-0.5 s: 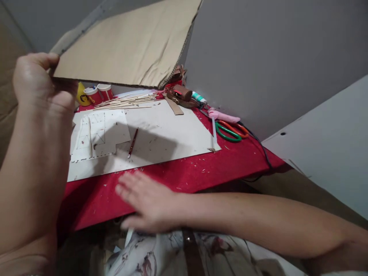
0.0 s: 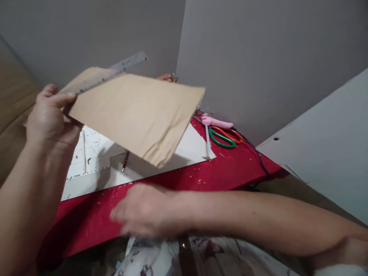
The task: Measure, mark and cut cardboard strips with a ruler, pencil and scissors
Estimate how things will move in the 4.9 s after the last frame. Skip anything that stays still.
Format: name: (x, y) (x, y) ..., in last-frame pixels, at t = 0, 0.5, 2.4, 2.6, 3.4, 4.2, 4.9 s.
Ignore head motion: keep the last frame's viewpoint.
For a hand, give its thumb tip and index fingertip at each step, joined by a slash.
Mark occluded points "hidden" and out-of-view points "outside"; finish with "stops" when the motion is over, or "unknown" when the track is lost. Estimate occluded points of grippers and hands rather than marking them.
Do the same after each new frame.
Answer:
rectangular brown cardboard piece: (135, 113) (118, 172) (157, 161) (157, 161) (150, 145) (134, 145) (146, 137)
clear plastic ruler: (105, 75) (101, 122) (166, 163) (164, 158) (156, 140) (176, 130) (196, 119)
red and black pencil: (125, 159) hidden (196, 163) (193, 161) (179, 152) (193, 137) (208, 121)
left hand: (74, 103)/(51, 85) (78, 131)/(66, 114) (138, 142)/(140, 144) (133, 144)/(132, 146) (139, 133)/(142, 130) (120, 124)/(122, 115) (131, 97)/(135, 69)
right hand: (120, 238)/(109, 225) (129, 137)/(133, 133) (188, 160)/(194, 168) unknown

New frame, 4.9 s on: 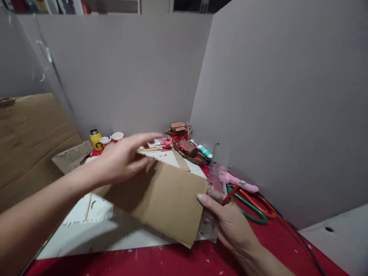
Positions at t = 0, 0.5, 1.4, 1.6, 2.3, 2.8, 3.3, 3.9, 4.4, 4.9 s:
rectangular brown cardboard piece: (158, 198) (169, 148) (169, 159) (172, 164) (175, 163) (166, 154) (169, 154) (169, 153) (167, 151) (167, 151)
clear plastic ruler: (215, 192) (234, 187) (225, 188) (203, 194) (196, 194) (185, 172) (185, 172) (188, 170) stops
red and black pencil: (229, 196) (245, 197) (258, 186) (221, 185) (207, 182) (231, 173) (230, 174) (232, 173) (238, 172) (244, 175)
left hand: (149, 165)/(156, 142) (175, 170)/(172, 165) (156, 158)/(156, 150) (155, 153)/(156, 152) (163, 160)/(163, 157) (151, 151)/(151, 147) (148, 151)/(155, 152) (153, 155)/(155, 147) (153, 155)/(152, 145) (151, 155)/(150, 145)
right hand: (197, 195)/(194, 197) (215, 183)/(212, 196) (228, 185)/(217, 197) (201, 190)/(212, 201) (192, 184)/(202, 196) (205, 174)/(204, 175) (202, 172)/(201, 176) (205, 170)/(205, 172) (212, 169)/(210, 172) (215, 172)/(212, 174)

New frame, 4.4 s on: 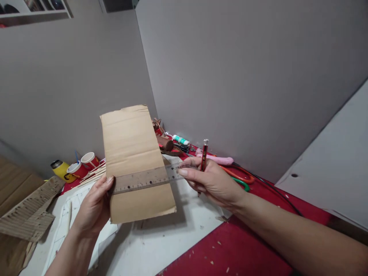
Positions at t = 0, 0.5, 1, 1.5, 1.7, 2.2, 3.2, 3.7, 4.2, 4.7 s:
rectangular brown cardboard piece: (135, 163) (135, 163) (137, 161) (139, 163) (139, 165) (139, 166) (137, 165) (150, 182) (150, 181) (152, 183)
clear plastic ruler: (158, 176) (159, 179) (160, 180) (159, 181) (158, 180) (157, 181) (156, 179) (162, 154) stops
red and black pencil: (203, 163) (208, 165) (208, 166) (208, 168) (207, 168) (208, 168) (205, 168) (217, 156) (221, 152) (218, 152)
left hand: (115, 177)/(117, 163) (115, 177)/(115, 163) (115, 177)/(119, 165) (117, 178)/(121, 165) (117, 178)/(122, 164) (118, 179)/(124, 168) (117, 176)/(122, 167) (136, 195)/(137, 176) (138, 196)/(138, 180) (139, 198)/(139, 180)
right hand: (177, 170)/(180, 171) (181, 172)/(182, 174) (181, 173)/(182, 175) (181, 175)/(182, 174) (181, 175)/(180, 175) (182, 175)/(181, 174) (178, 173)/(174, 177) (191, 153)/(186, 158) (195, 149)/(190, 153) (192, 151)/(188, 155)

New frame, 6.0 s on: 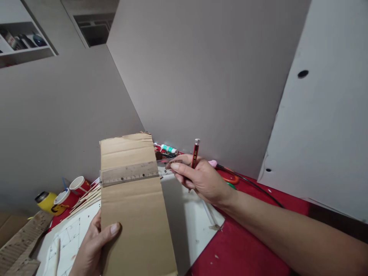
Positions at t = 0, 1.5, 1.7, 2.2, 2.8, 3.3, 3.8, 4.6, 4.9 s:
rectangular brown cardboard piece: (133, 205) (134, 208) (127, 211) (131, 208) (125, 199) (116, 247) (142, 264) (175, 257) (171, 260)
clear plastic ruler: (144, 172) (149, 174) (151, 171) (151, 165) (152, 157) (149, 162) (147, 169) (143, 204) (150, 222)
red and black pencil: (194, 161) (195, 168) (193, 166) (192, 163) (199, 154) (197, 158) (191, 162) (180, 209) (193, 232)
left hand: (121, 225)/(115, 197) (116, 233)/(125, 202) (112, 237)/(124, 203) (116, 236)/(127, 202) (111, 207)/(118, 195) (98, 238)/(106, 221) (125, 218)/(124, 227) (131, 231)/(127, 215) (133, 222)/(133, 212)
right hand: (170, 164)/(167, 171) (170, 171)/(174, 174) (168, 172)/(173, 173) (170, 163)/(171, 165) (178, 155)/(174, 150) (178, 161)/(170, 155) (175, 167)/(166, 161) (159, 202)/(160, 206) (167, 219)/(170, 222)

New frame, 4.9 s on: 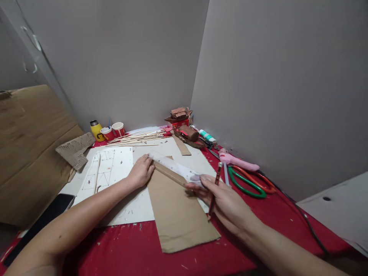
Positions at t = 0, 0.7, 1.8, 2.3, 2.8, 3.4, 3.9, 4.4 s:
rectangular brown cardboard piece: (175, 201) (173, 202) (171, 192) (171, 192) (171, 192) (171, 192) (171, 192) (165, 195)
clear plastic ruler: (178, 169) (184, 162) (160, 189) (159, 188) (160, 190) (159, 186) (154, 182) (154, 188)
red and black pencil: (215, 190) (227, 189) (221, 163) (203, 173) (201, 178) (203, 174) (211, 192) (189, 223)
left hand: (156, 167)/(156, 162) (166, 193)/(160, 172) (156, 174)/(151, 170) (161, 203)/(163, 176) (166, 204)/(163, 176) (166, 201)/(162, 175) (160, 195)/(156, 171) (160, 201)/(157, 175)
right hand: (196, 174)/(195, 177) (203, 177)/(202, 177) (216, 139)/(194, 159) (197, 156)/(185, 179) (188, 164)/(182, 186) (194, 161)/(184, 177) (187, 182)/(178, 191) (182, 229)/(175, 228)

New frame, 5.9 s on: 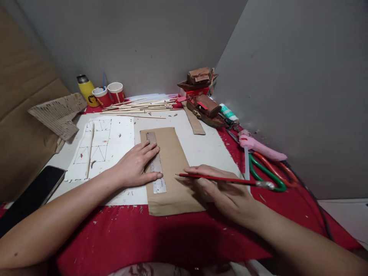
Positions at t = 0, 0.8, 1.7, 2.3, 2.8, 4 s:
red and black pencil: (223, 179) (165, 113) (162, 117) (162, 116) (163, 114) hidden
right hand: (196, 178)/(184, 174) (154, 117)/(156, 122) (151, 122)/(154, 127) stops

